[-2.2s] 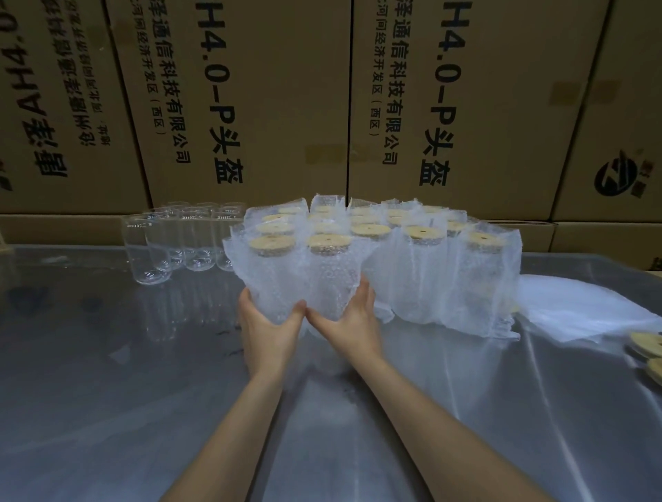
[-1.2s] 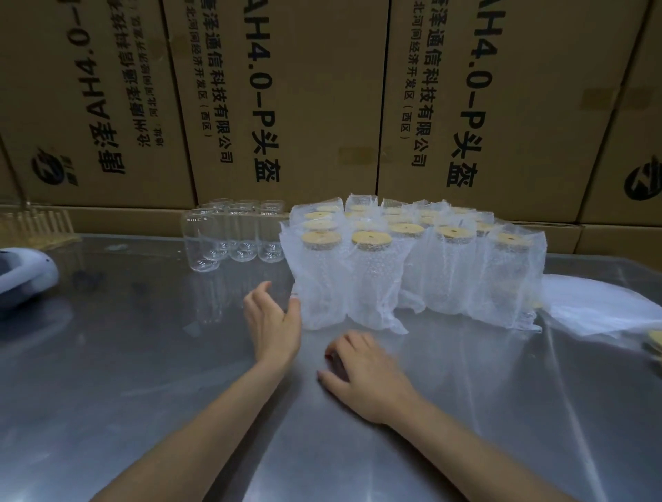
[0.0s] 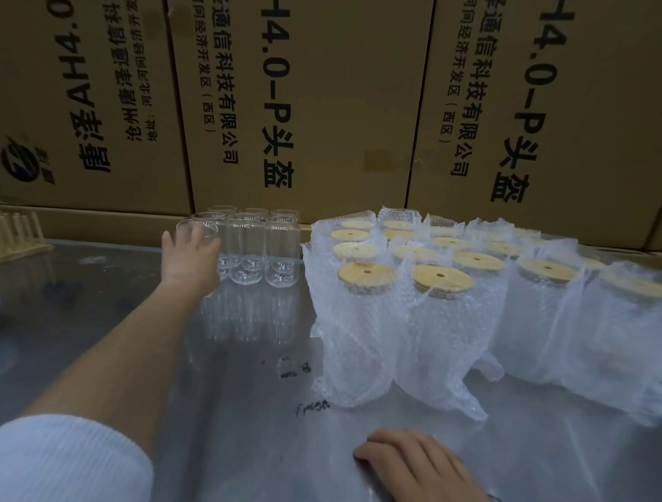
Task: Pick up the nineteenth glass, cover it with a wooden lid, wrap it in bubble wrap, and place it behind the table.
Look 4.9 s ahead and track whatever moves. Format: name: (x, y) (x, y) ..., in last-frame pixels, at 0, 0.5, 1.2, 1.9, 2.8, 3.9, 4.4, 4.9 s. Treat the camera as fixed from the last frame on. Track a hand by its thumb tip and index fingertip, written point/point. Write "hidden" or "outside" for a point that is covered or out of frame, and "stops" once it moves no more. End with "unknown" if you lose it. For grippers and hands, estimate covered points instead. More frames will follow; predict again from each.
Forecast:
clear drinking glass: (199, 257) (224, 323) outside outside outside outside outside outside
left hand: (211, 272)/(214, 238) (231, 349)/(250, 334) outside outside/(641, 441) outside/(619, 435) outside/(653, 462) outside outside
right hand: (299, 492)/(380, 479) (360, 501)/(364, 447) outside/(614, 476) outside/(647, 428) outside outside outside outside

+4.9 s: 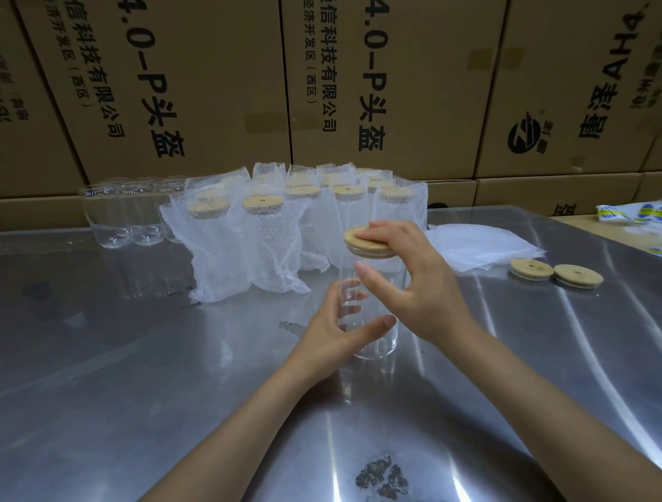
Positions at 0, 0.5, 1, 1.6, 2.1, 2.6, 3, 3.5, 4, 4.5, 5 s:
clear drinking glass: (372, 302) (373, 300) (376, 298) (376, 299) (375, 303) (375, 304) (375, 304) (375, 304) (375, 304) (387, 292) (428, 256)
round wooden lid: (372, 241) (374, 239) (378, 238) (378, 238) (378, 240) (377, 239) (376, 241) (376, 241) (376, 241) (403, 231) (477, 240)
bubble wrap bag: (481, 244) (481, 244) (468, 237) (476, 239) (483, 244) (453, 180) hidden (337, 182) (279, 198) (313, 233) (310, 298)
left hand: (396, 319)/(366, 280) (393, 321)/(364, 279) (394, 324)/(369, 280) (392, 321)/(368, 276) (394, 321)/(366, 278) (381, 305)/(355, 263) (311, 258)/(260, 219) (321, 244)/(288, 203) (244, 216)/(244, 200) (318, 264)/(329, 255) (354, 324)/(371, 309)
right hand: (359, 260)/(355, 232) (453, 269)/(459, 257) (455, 263)/(463, 253) (467, 254)/(472, 259) (474, 266)/(475, 269) (472, 225)/(451, 214) (447, 217)/(420, 218) (435, 224)/(426, 214) (396, 239)/(402, 213) (377, 257)/(405, 220) (470, 224)/(471, 242)

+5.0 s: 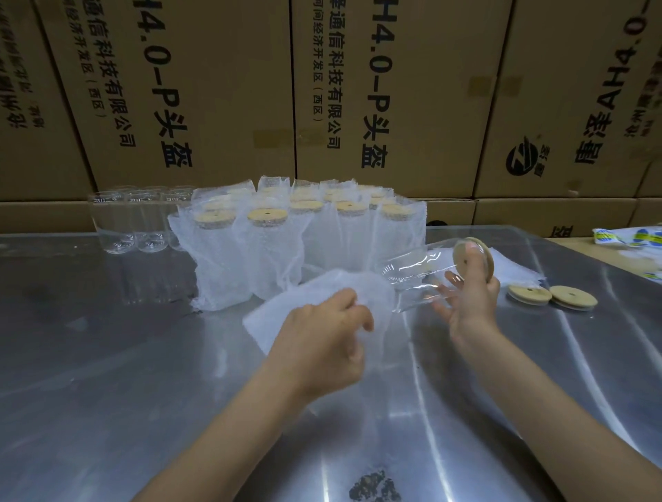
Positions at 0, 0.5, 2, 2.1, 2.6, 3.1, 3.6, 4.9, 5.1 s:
clear drinking glass: (426, 273) (419, 276) (382, 285) (380, 290) (349, 304) (350, 299) (355, 307) (378, 296) (386, 297)
round wooden lid: (474, 260) (465, 258) (434, 259) (428, 262) (406, 284) (412, 296) (412, 299) (427, 255) (427, 252)
bubble wrap bag: (319, 311) (297, 350) (311, 327) (309, 327) (299, 309) (319, 307) (347, 305) (375, 296) (382, 298)
left hand: (353, 337)/(369, 323) (360, 340)/(348, 323) (317, 285)/(317, 285) (325, 282)/(324, 283) (391, 304)/(400, 285) (270, 269)/(242, 281) (324, 298)/(321, 288) (377, 316)/(351, 285) (383, 338)/(367, 292)
right hand: (468, 244)/(469, 261) (459, 244)/(448, 256) (406, 249)/(424, 239) (405, 251)/(421, 243) (383, 271)/(384, 276) (407, 270)/(401, 273) (396, 273)/(377, 272) (413, 248)/(383, 245) (404, 248)/(382, 245)

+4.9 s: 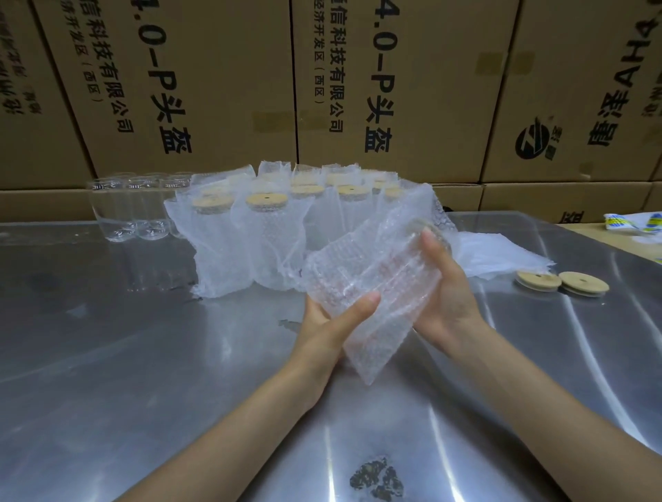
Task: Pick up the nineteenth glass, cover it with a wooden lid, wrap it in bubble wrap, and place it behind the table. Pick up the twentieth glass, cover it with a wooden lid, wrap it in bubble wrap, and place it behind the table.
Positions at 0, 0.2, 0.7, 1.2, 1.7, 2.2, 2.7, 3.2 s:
clear drinking glass: (381, 282) (389, 282) (368, 313) (346, 311) (357, 265) (334, 247) (319, 244) (321, 243)
round wooden lid: (432, 238) (432, 235) (365, 247) (346, 246) (368, 215) (335, 203) (318, 202) (319, 202)
bubble wrap bag: (378, 282) (385, 284) (370, 311) (353, 303) (359, 263) (335, 247) (321, 244) (323, 243)
left hand: (380, 302)/(353, 270) (386, 324)/(369, 277) (397, 312)/(386, 256) (372, 292)/(340, 228) (321, 260)/(290, 231) (293, 269)/(251, 252) stops
right hand: (418, 231)/(386, 228) (408, 231)/(385, 229) (348, 298)/(351, 249) (328, 354)/(319, 291) (327, 285)/(352, 257) (306, 258)/(343, 249) (294, 261)/(327, 242) (291, 258)/(332, 244)

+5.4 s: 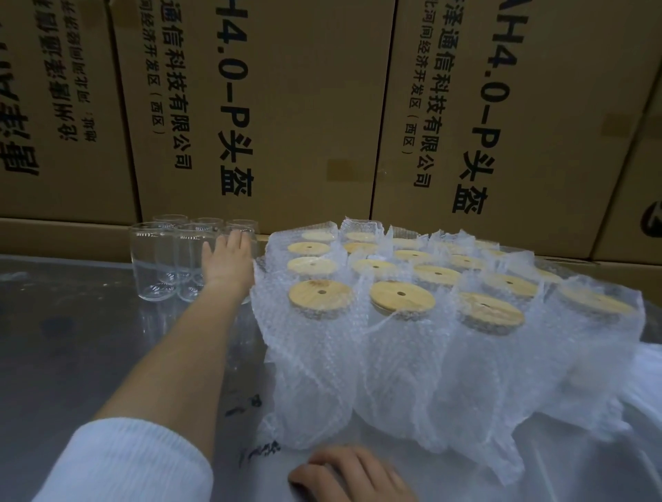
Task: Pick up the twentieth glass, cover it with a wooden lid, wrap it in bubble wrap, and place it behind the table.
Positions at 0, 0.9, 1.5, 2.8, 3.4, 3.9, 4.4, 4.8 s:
clear drinking glass: (236, 266) (204, 468) outside outside outside outside outside outside
left hand: (245, 265)/(242, 228) (244, 431)/(230, 427) outside outside/(589, 472) outside/(594, 473) outside/(602, 479) outside/(599, 473) outside/(609, 474)
right hand: outside (327, 501)/(338, 464) outside outside outside outside outside outside

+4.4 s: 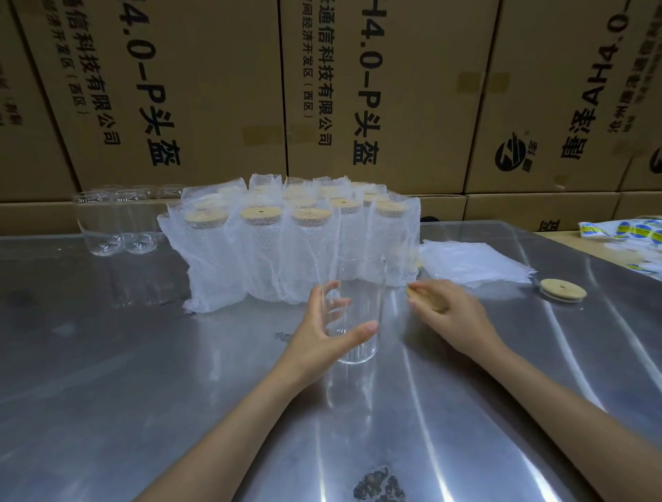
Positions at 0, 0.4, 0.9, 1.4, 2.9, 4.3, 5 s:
clear drinking glass: (357, 309) (356, 307) (354, 310) (357, 310) (356, 313) (439, 263) (406, 271)
round wooden lid: (427, 298) (362, 233) (350, 251) (358, 249) (356, 250) (486, 247) (456, 244)
bubble wrap bag: (473, 262) (473, 262) (473, 262) (473, 262) (378, 159) (351, 307) (313, 340)
left hand: (376, 324)/(342, 280) (374, 324)/(343, 278) (376, 324)/(342, 281) (378, 327)/(345, 281) (320, 264)/(299, 223) (378, 357)/(373, 330) (363, 353)/(339, 352)
right hand: (409, 299)/(407, 286) (348, 232)/(344, 221) (336, 255)/(329, 241) (400, 263)/(388, 240) (350, 281)/(344, 238) (466, 241)/(491, 255) (440, 237)/(458, 250)

